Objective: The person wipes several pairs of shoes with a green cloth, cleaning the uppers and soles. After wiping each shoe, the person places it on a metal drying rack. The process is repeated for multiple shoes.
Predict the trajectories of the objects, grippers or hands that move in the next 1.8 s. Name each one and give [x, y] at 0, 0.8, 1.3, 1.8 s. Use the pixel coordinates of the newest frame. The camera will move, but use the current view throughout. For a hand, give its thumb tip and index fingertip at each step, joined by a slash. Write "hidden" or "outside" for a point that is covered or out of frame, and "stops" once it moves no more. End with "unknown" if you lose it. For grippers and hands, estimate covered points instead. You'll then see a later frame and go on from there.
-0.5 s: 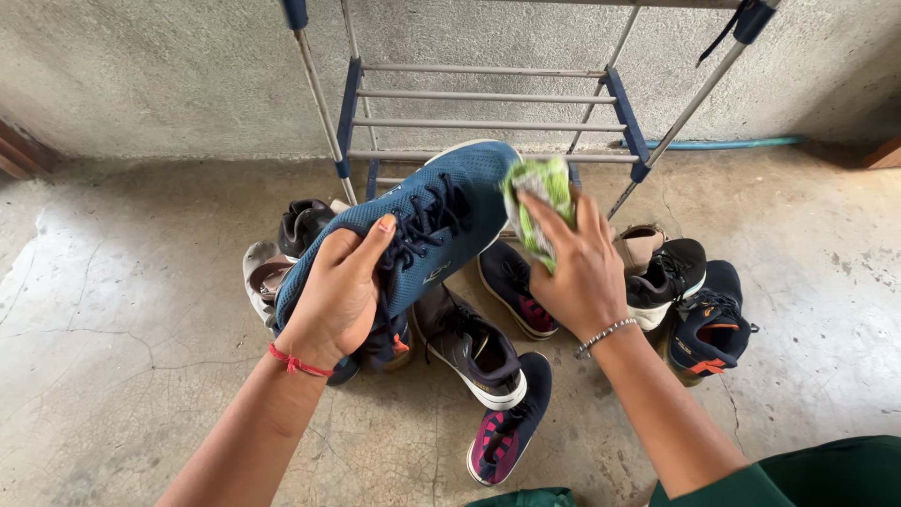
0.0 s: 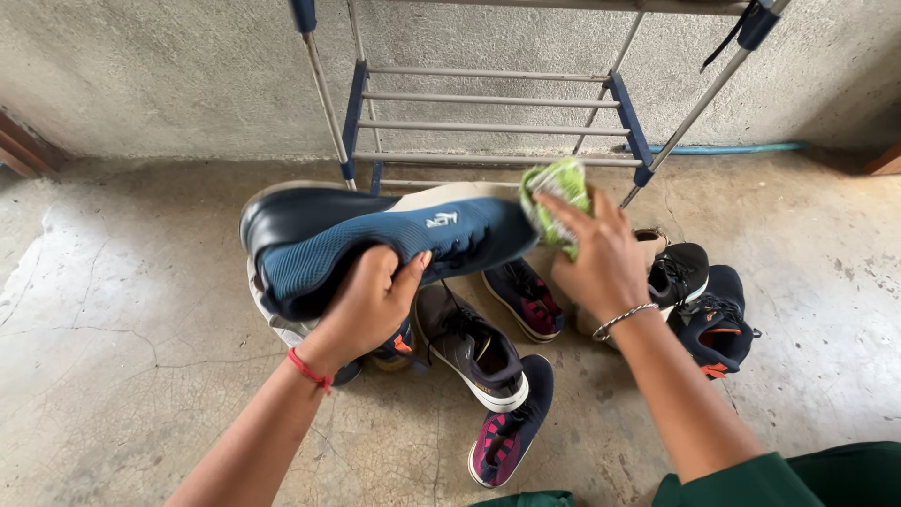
blue sneaker with navy laces: [390, 237] [392, 223] [423, 240] [423, 214]
green and white cloth: [555, 200] [562, 217] [568, 210] [547, 142]
left hand: [429, 258]/[415, 283] [407, 235]/[403, 255] [392, 218]/[409, 213] [439, 271]/[429, 207]
right hand: [564, 258]/[541, 194] [564, 276]/[549, 217] [544, 266]/[556, 201] [531, 201]/[529, 129]

